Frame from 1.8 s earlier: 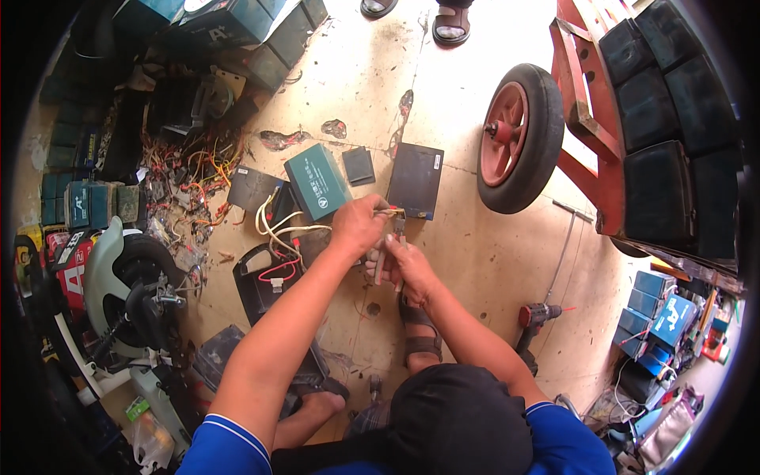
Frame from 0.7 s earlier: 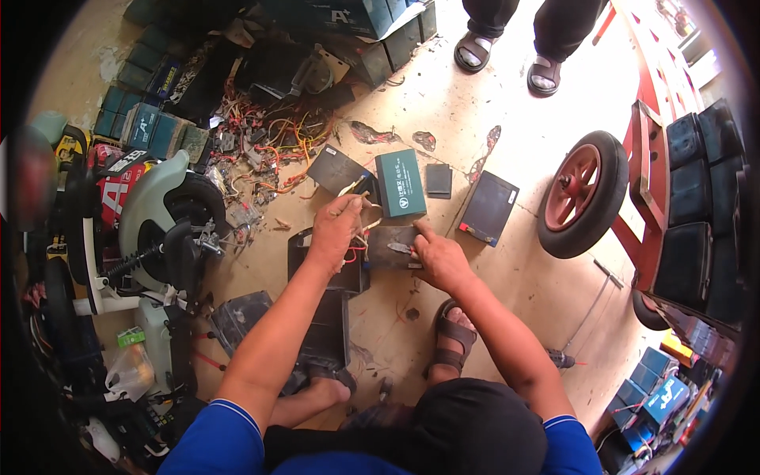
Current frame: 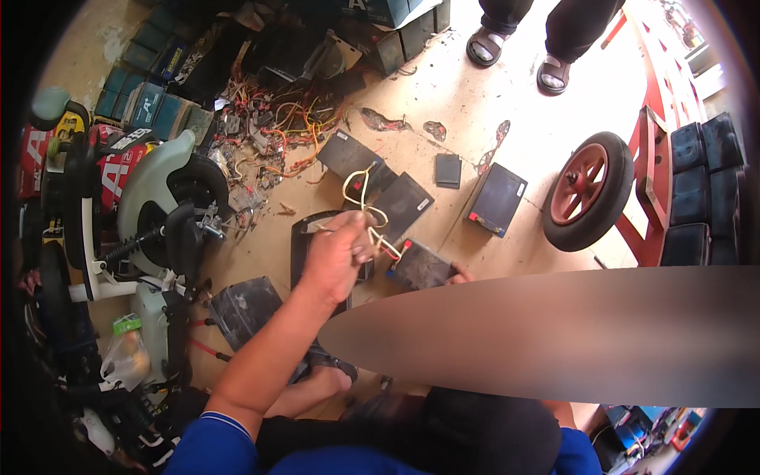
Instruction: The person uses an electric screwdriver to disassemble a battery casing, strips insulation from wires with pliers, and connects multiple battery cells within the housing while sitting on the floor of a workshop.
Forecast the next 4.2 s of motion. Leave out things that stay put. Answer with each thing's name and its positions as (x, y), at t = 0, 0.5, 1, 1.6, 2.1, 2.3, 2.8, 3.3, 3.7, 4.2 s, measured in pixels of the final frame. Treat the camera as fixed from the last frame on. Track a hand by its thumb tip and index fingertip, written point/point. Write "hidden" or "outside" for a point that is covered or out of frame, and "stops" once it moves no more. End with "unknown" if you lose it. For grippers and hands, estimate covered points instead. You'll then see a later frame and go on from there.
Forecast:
metal pliers: (425, 259) (436, 275) (425, 297) (408, 289) (411, 290) (416, 282) (430, 268) (409, 281) (400, 277) (404, 275)
dusty dark battery: (423, 268) (426, 265) (434, 232) stops
left hand: (357, 211)/(371, 223) (376, 232)/(377, 231) (401, 263)/(406, 247) (406, 260)/(402, 252) (405, 261)/(402, 251) (405, 260)/(401, 250) (400, 267)/(400, 256) (402, 259)/(397, 244) (401, 255)/(398, 237) (402, 255)/(399, 234)
right hand: (434, 297)/(445, 288) (448, 275)/(456, 269) (425, 300)/(417, 304) (409, 287)/(399, 291) (406, 287)/(399, 294) (407, 284)/(400, 294) (441, 278)/(452, 276) (399, 292)/(390, 294) (396, 286)/(377, 284) (397, 284)/(377, 282)

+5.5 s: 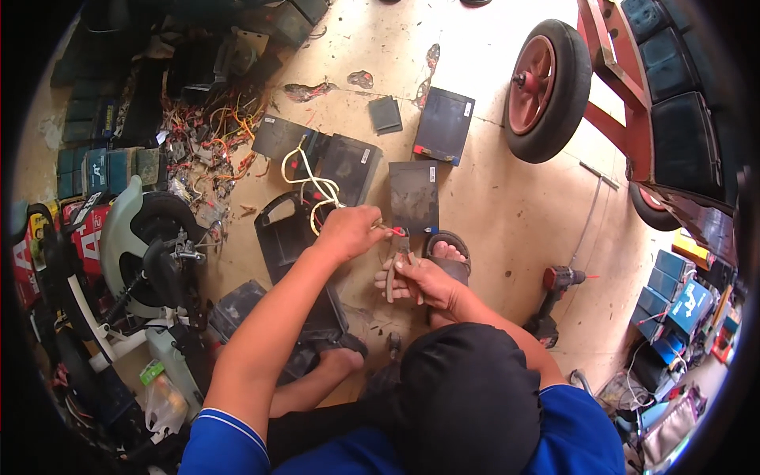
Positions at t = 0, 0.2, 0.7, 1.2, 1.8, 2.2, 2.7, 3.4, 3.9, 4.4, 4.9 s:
metal pliers: (400, 259) (404, 263) (407, 262) (415, 250) (408, 260) (410, 256) (421, 242) (349, 235) (357, 221) (363, 232) (358, 237)
left hand: (390, 234)/(370, 224) (390, 234)/(370, 225) (392, 233)/(368, 224) (392, 233)/(369, 223) (391, 222)/(368, 219) (388, 225)/(368, 222) (385, 225)/(363, 224) (330, 199)/(324, 196) (332, 214)/(323, 201) (348, 220)/(334, 217) (329, 218)/(321, 219)
right hand: (399, 261)/(389, 270) (400, 266)/(393, 275) (404, 264)/(398, 276) (402, 263)/(406, 271) (404, 267)/(394, 274) (402, 264)/(398, 277) (415, 255)/(423, 264) (346, 235)/(339, 247) (354, 230)/(366, 242) (356, 237)/(358, 251) (360, 253)/(360, 256)

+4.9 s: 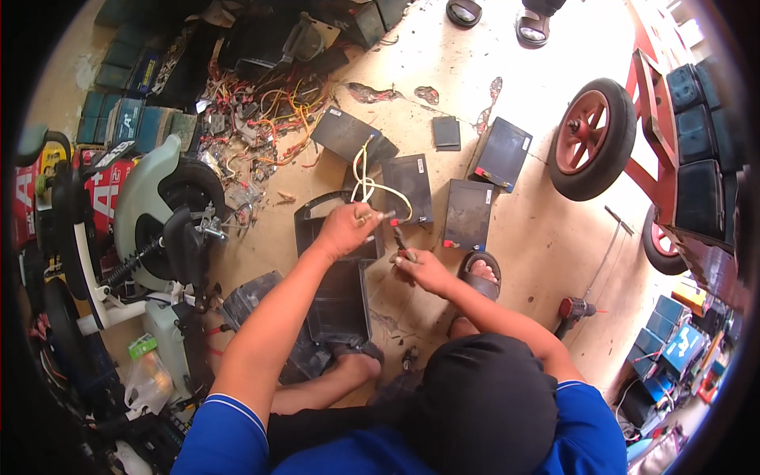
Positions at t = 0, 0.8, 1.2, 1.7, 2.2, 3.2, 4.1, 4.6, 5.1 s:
metal pliers: (401, 243) (404, 242) (410, 235) (409, 238) (407, 242) (423, 238) (415, 277) (416, 275) (420, 269)
left hand: (383, 219)/(372, 220) (391, 209)/(391, 203) (392, 221)/(385, 214) (410, 219)/(396, 211) (409, 218)/(396, 210) (412, 228)/(397, 223) (411, 244)/(391, 241) stops
right hand: (402, 259)/(400, 263) (405, 249)/(383, 254) (402, 243)/(401, 262) (411, 237)/(402, 254) (407, 239)/(392, 251) (408, 248)/(408, 239) (414, 278)/(401, 289) (414, 277)/(407, 290) (416, 292)/(414, 288)

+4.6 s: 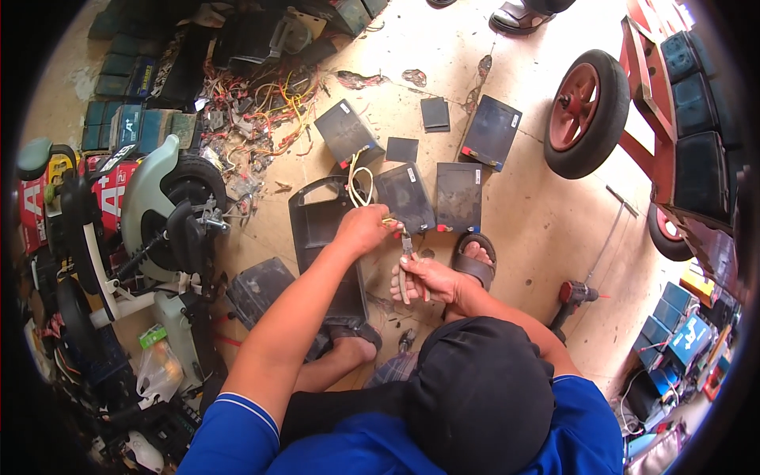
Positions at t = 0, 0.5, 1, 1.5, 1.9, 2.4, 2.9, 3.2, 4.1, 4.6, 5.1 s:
metal pliers: (406, 258) (411, 251) (416, 245) (421, 239) (422, 243) (412, 250) (417, 274) (425, 279) (413, 297) (412, 299) (419, 278)
bundle of cream and red wires: (361, 190) (362, 187) (362, 191) (366, 185) (368, 188) (359, 195) (357, 234) (375, 232) (365, 233) stops
dark battery with teal face: (404, 197) (404, 197) (404, 197) (404, 197) (404, 197) (404, 197) (393, 244) (410, 242) (404, 246) stops
dark battery with white sticker: (346, 132) (346, 132) (346, 132) (346, 132) (346, 132) (346, 132) (360, 170) (381, 170) stops
left hand: (400, 226)/(379, 225) (396, 229)/(382, 228) (394, 235)/(385, 232) (397, 225)/(391, 221) (398, 228)/(392, 224) (394, 239)/(381, 236) (385, 271)/(381, 268) (391, 272)/(392, 268) (394, 265)/(384, 260) (393, 264)/(382, 262) (388, 255)/(380, 253)
right hand: (403, 260)/(398, 273) (410, 275)/(408, 270) (416, 263)/(412, 272) (413, 249)/(424, 261) (413, 250)/(422, 264) (407, 255)/(412, 269) (416, 284)/(425, 292) (418, 289)/(416, 293) (412, 300)/(408, 305) (409, 300)/(408, 312) (419, 291)/(425, 292)

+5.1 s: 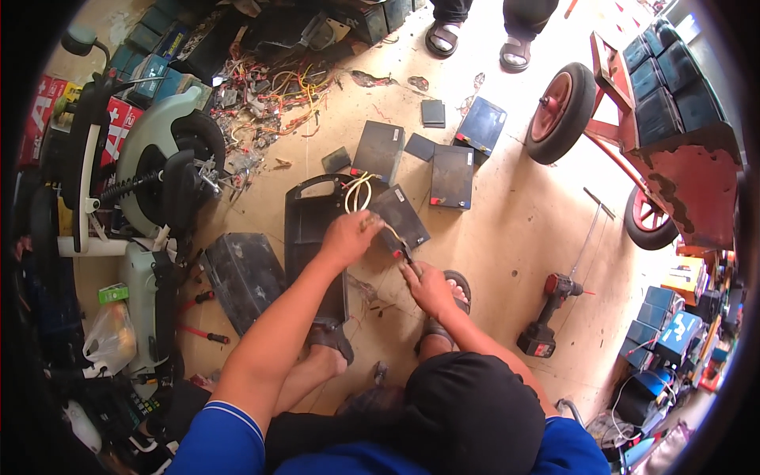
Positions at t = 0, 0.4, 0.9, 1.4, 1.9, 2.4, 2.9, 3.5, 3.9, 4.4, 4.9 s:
metal pliers: (408, 258) (401, 230) (378, 205) (380, 195) (383, 195) (401, 181) (394, 195) (400, 185) (404, 180) (397, 190) (397, 191)
bundle of cream and red wires: (359, 198) (352, 184) (358, 184) (362, 184) (364, 186) (376, 184) (370, 188) (373, 188) (372, 187) (373, 188) (365, 189)
left hand: (382, 225)/(373, 226) (351, 174)/(333, 178) (355, 187)/(342, 177) (357, 188)/(349, 181) (354, 186)/(353, 185) (359, 184)/(360, 185) (355, 185)/(357, 184) (356, 186)/(358, 185) (355, 185)/(358, 182) (352, 188)/(357, 183) (347, 187)/(352, 185)
right hand: (408, 269)/(413, 274) (389, 229)/(382, 238) (371, 205)/(367, 217) (375, 198)/(377, 211) (382, 202)/(379, 211) (420, 183)/(425, 185) (399, 207)/(406, 220) (408, 198)/(425, 208) (419, 183)/(424, 182) (394, 202)/(405, 220) (399, 206)/(414, 217)

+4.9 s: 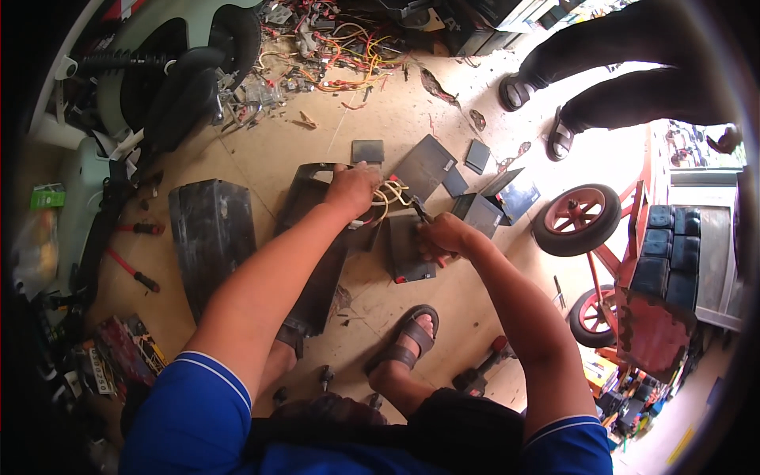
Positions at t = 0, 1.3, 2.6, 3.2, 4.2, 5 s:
metal pliers: (422, 214) (424, 206) (392, 220) (388, 215) stops
left hand: (372, 183)/(377, 184) (371, 195)/(371, 187) (391, 196)/(388, 184) (386, 189)/(378, 184) stops
right hand: (419, 230)/(426, 246) (441, 221)/(448, 218) (398, 215)/(382, 222) (396, 205)/(380, 213) stops

